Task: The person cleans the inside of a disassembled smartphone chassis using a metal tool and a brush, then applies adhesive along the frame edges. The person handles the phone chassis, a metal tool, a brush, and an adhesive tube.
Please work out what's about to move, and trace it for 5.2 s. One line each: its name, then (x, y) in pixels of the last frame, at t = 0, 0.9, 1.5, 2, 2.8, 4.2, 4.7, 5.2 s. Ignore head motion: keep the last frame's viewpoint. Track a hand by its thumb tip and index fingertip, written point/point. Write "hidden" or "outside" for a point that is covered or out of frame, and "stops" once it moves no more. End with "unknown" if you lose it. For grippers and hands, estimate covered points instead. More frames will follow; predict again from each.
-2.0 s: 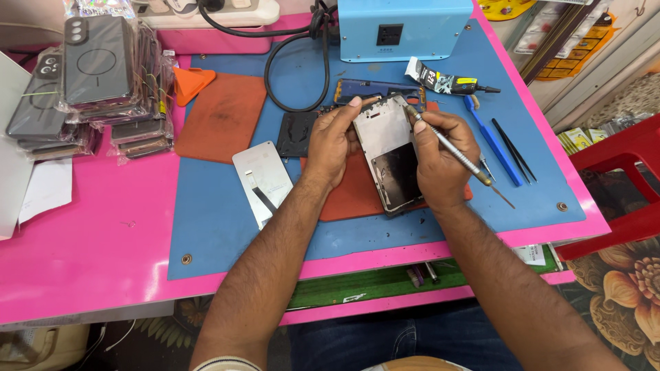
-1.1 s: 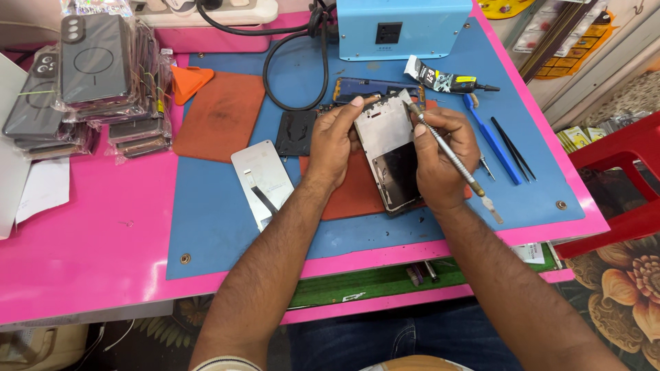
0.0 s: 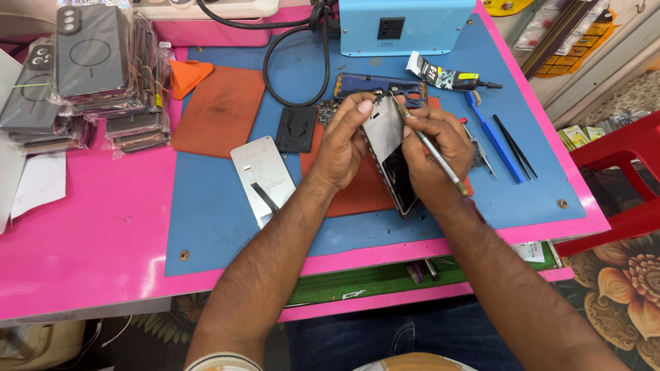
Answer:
smartphone chassis: (390, 153) (385, 148) (382, 148) (377, 147) (379, 149) (383, 147) (381, 143) (384, 142)
metal scraper tool: (441, 163) (453, 174) (439, 176) (460, 140) (449, 145) (445, 151) (481, 148) (464, 130)
left hand: (362, 105)/(376, 100) (354, 100)/(377, 85) (351, 98)/(374, 84) (343, 97)/(377, 82) (345, 102)/(383, 84) (352, 101)/(386, 83) (342, 94)/(378, 76) (341, 89)/(377, 74)
right hand: (408, 129)/(412, 120) (420, 146)/(422, 139) (403, 137)/(405, 132) (421, 113)/(425, 104) (406, 118)/(409, 110) (407, 115)/(413, 111) (440, 120)/(441, 119) (418, 105)/(422, 97)

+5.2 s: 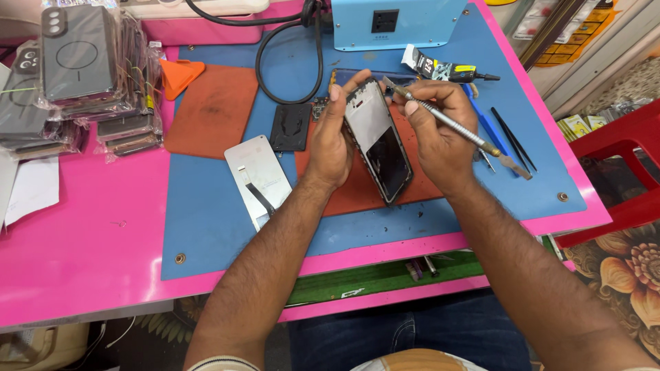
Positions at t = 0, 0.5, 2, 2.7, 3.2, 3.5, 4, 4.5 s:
metal scraper tool: (457, 128) (451, 125) (441, 139) (476, 197) (470, 193) (464, 163) (456, 154) (465, 183)
left hand: (331, 89)/(368, 72) (332, 90)/(368, 75) (335, 92)/(368, 76) (338, 97)/(368, 78) (334, 97)/(366, 78) (339, 96)/(367, 76) (350, 101)/(369, 76) (355, 103)/(372, 76)
right hand: (410, 103)/(414, 95) (406, 103)/(410, 96) (403, 111)/(405, 106) (433, 174)/(435, 170) (426, 166)/(430, 161) (418, 140)/(424, 134) (411, 128)/(413, 123) (422, 154)/(426, 150)

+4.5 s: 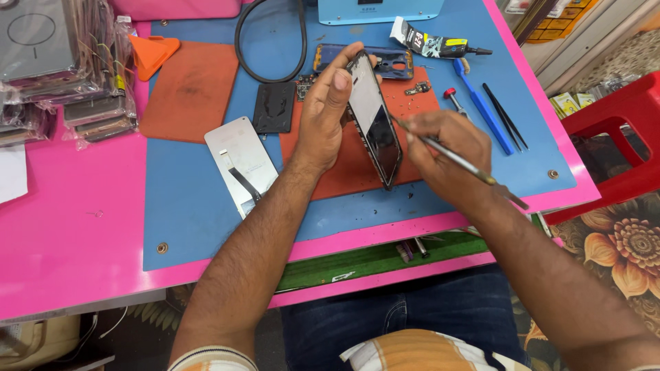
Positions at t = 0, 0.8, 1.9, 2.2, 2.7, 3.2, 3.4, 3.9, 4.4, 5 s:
smartphone chassis: (372, 118) (370, 119) (371, 120) (365, 119) (335, 106) (332, 106) (329, 107) (343, 120) (345, 107) (345, 117)
metal scraper tool: (459, 161) (468, 177) (475, 164) (486, 146) (516, 106) (503, 108) (506, 110) (513, 119) stops
blue brush: (484, 107) (484, 107) (484, 107) (484, 107) (484, 107) (484, 107) (500, 114) (362, 108) (340, 130) (380, 96)
left hand: (339, 76)/(358, 47) (339, 83)/(366, 59) (344, 94)/(378, 73) (330, 92)/(372, 72) (275, 63)/(341, 50) (271, 63)/(340, 48) (270, 61)/(339, 46) (276, 62)/(345, 44) (289, 64)/(341, 39) (291, 62)/(345, 39)
right hand: (412, 132)/(416, 127) (423, 159)/(426, 154) (424, 154)/(426, 154) (437, 146)/(436, 156) (513, 112)/(524, 106) (477, 107)/(481, 91) (496, 113)/(497, 91) (361, 123)/(355, 101) (365, 123)/(361, 109) (385, 104)/(383, 84)

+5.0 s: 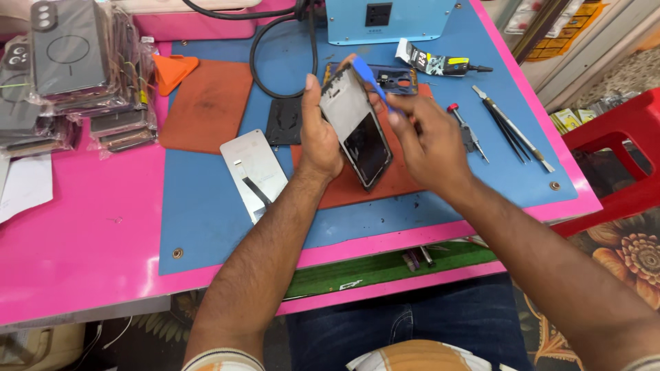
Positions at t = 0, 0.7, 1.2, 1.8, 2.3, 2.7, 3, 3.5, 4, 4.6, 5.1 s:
smartphone chassis: (355, 127) (349, 115) (348, 115) (337, 116) stops
blue brush: (390, 105) (407, 147) (411, 141) (393, 132) (398, 138) (426, 169) (424, 165) (420, 174) (414, 184) (425, 175) (390, 190)
left hand: (306, 76)/(356, 56) (289, 70)/(344, 50) (280, 69)/(340, 49) (278, 74)/(325, 60) (284, 81)/(326, 66) (286, 81)/(327, 67) (286, 82)/(326, 66) (286, 83)/(326, 66) (285, 84)/(325, 68) (289, 86)/(329, 69) (285, 81)/(328, 64)
right hand: (393, 115)/(390, 96) (410, 156)/(408, 139) (414, 150)/(411, 134) (394, 140)/(392, 125) (395, 143)/(392, 132) (423, 172)/(420, 162) (420, 167)/(418, 158) (417, 181)/(414, 172) (409, 191)/(408, 180) (416, 189)/(416, 182) (391, 194)/(387, 183)

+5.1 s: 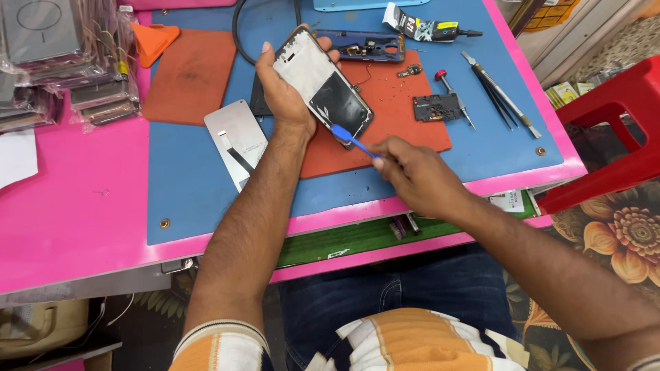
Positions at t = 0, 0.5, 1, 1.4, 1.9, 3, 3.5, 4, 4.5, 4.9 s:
blue brush: (375, 158) (354, 132) (359, 132) (316, 98) (328, 92) (334, 94) (400, 158) (326, 88) (334, 91) (352, 64)
left hand: (266, 47)/(310, 28) (275, 48)/(314, 21) (279, 46)/(316, 20) (253, 40)/(312, 17) (267, 36)/(314, 15) (274, 35)/(316, 10) (275, 36)/(316, 10) (262, 35)/(317, 13) (272, 40)/(317, 16) (275, 41)/(320, 20)
right hand: (377, 162)/(373, 152) (359, 139)/(352, 126) (363, 139)/(356, 124) (322, 104)/(317, 90) (333, 97)/(328, 85) (338, 100)/(329, 90) (403, 165)/(399, 157) (331, 101)/(328, 85) (334, 90)/(331, 75) (347, 76)/(344, 64)

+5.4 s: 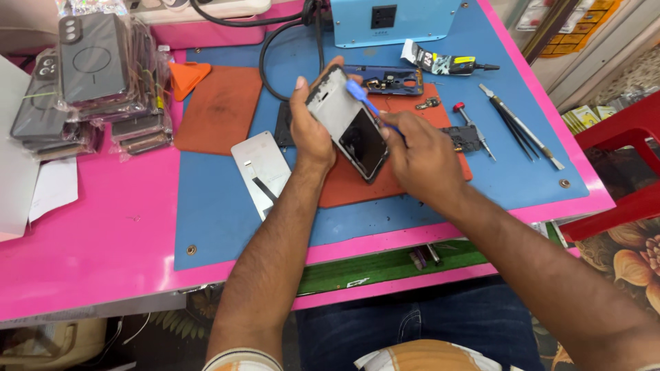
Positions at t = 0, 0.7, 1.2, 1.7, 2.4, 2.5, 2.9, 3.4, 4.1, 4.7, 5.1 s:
smartphone chassis: (348, 123) (350, 122) (348, 122) (350, 123) (358, 121) (366, 115) (335, 90) (319, 91) (328, 92) (323, 88) (318, 91)
blue brush: (384, 125) (380, 115) (376, 108) (378, 114) (434, 174) (433, 173) (444, 149) (412, 154) (415, 155) (404, 166) (380, 182)
left hand: (297, 78)/(340, 57) (304, 78)/(344, 62) (304, 79)/(343, 63) (304, 83)/(343, 67) (309, 80)/(361, 75) (331, 85)/(370, 87) (302, 92)/(361, 69) (270, 98)/(350, 64) (286, 101)/(358, 67) (276, 97)/(351, 62) (263, 91)/(347, 64)
right hand: (384, 127)/(384, 115) (381, 125)/(383, 112) (378, 121)/(380, 108) (380, 124)/(382, 108) (432, 178)/(434, 170) (431, 179)/(432, 170) (443, 160)/(442, 146) (408, 166)/(410, 154) (410, 165)/(412, 151) (395, 171)/(397, 159) (380, 185)/(380, 174)

